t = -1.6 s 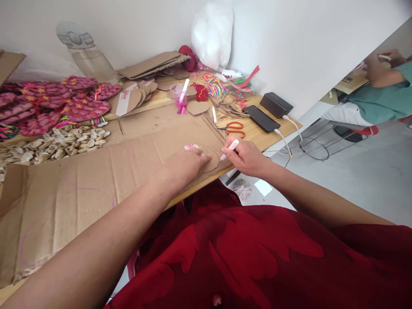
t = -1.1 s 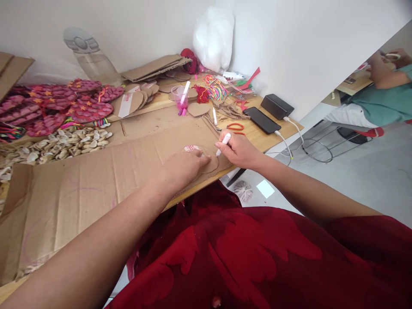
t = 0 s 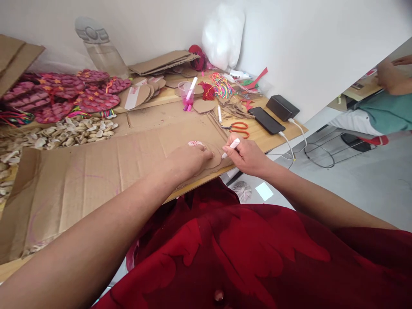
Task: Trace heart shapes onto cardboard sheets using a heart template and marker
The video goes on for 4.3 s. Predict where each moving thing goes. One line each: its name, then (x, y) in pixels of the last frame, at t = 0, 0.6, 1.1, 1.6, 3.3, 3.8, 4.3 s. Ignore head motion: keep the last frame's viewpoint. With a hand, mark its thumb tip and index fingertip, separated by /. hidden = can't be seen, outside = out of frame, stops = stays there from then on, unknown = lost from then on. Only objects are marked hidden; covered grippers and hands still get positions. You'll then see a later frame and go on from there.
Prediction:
white marker: (231, 148) (221, 159) (230, 154) (221, 160) (212, 163) (212, 162) (209, 168)
right hand: (224, 147)/(230, 151) (213, 160)/(219, 164) (221, 155)/(227, 158) (214, 160)/(221, 164) (205, 164)/(210, 167) (204, 164)/(210, 167) (201, 170)/(207, 173)

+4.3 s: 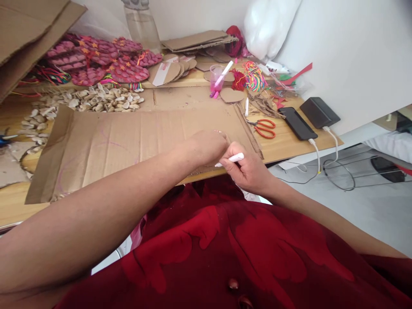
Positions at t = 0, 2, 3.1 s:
white marker: (231, 160) (236, 155) (236, 134)
left hand: (218, 156)/(222, 155) (222, 154)/(224, 156) (216, 148)/(215, 155)
right hand: (222, 160)/(227, 164) (229, 152)/(231, 159) (225, 153)/(229, 144)

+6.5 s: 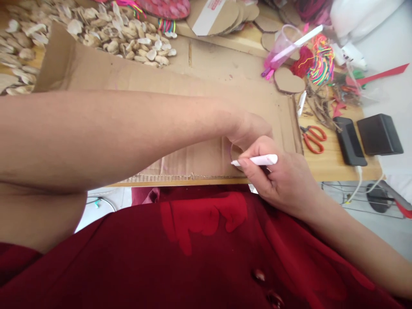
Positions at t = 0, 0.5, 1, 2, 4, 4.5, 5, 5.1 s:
white marker: (256, 160) (259, 168) (259, 172) (280, 186) hidden hidden outside (350, 134)
cardboard heart template with white label: (250, 151) (250, 151) (250, 152) (251, 152) (263, 153) stops
left hand: (251, 156)/(253, 157) (249, 156)/(261, 162) unknown
right hand: (241, 161)/(247, 167) (243, 166)/(249, 171) (246, 172)/(250, 177) (263, 184)/(269, 188) unknown

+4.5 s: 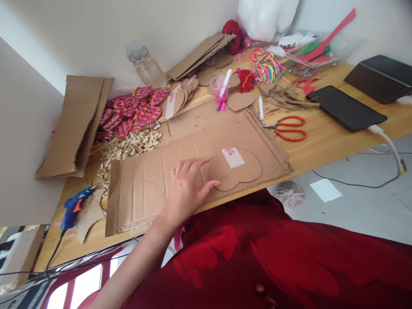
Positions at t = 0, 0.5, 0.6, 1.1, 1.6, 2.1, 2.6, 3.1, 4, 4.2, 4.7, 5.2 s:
white marker: hidden (308, 95) (280, 129) (279, 134) (268, 145) (267, 146) (267, 147) (268, 146) (276, 130) (260, 112) (246, 112) (339, 52)
cardboard heart template with white label: (235, 167) (237, 167) (236, 167) (218, 157) (176, 126) (181, 94) (173, 120) stops
small plain rounded cardboard template: (241, 100) (241, 100) (241, 100) (241, 100) (241, 100) (241, 100) (241, 100) (243, 97) (231, 123) (230, 121) (230, 126) (287, 80)
left hand: (218, 181)/(209, 160) (237, 185)/(224, 146) (235, 184)/(223, 147) (211, 173)/(196, 131) (178, 138)/(154, 108) (185, 109)/(165, 86) (229, 114)/(233, 108) (244, 105)/(243, 108) (213, 131)/(211, 115) (212, 132)/(212, 116) (208, 130)/(210, 115) (205, 128)/(209, 113)

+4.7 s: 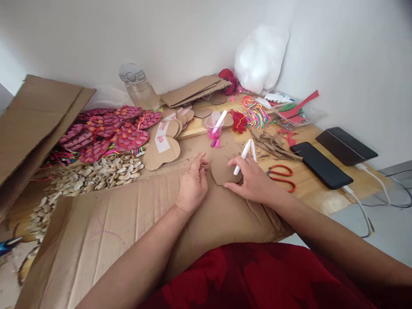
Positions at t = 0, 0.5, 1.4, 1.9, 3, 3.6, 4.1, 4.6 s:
white marker: (242, 157) (332, 136) (261, 186) (258, 188) (233, 152) (252, 170) (246, 170) (242, 168)
small plain rounded cardboard template: (226, 169) (285, 143) (243, 211) (242, 213) (224, 178) (231, 179) (226, 180) (220, 178)
left hand: (201, 170)/(205, 153) (200, 169)/(205, 153) (232, 166)/(230, 157) (235, 167)/(233, 165) (207, 178)/(218, 174) (217, 186)/(223, 180) (206, 185)/(216, 175) (200, 169)/(201, 160)
right hand: (226, 184)/(230, 169) (292, 148)/(307, 140) (251, 200)/(246, 199) (248, 201)/(244, 201) (228, 165)/(222, 161) (238, 190)/(237, 180) (231, 191)/(231, 179) (228, 191)/(228, 179)

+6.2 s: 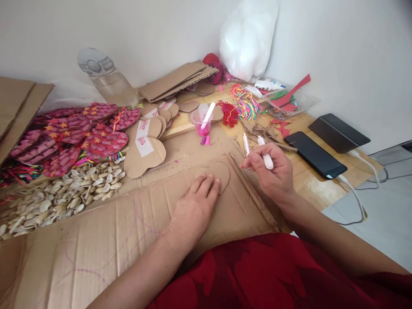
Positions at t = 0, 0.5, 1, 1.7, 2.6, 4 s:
white marker: (265, 154) hidden hidden (232, 166) (232, 166) (199, 160)
left hand: (206, 195)/(218, 181) (203, 194)/(218, 181) (213, 195)/(220, 183) (182, 170)/(182, 155) (214, 191)/(221, 178) (220, 189)/(223, 176)

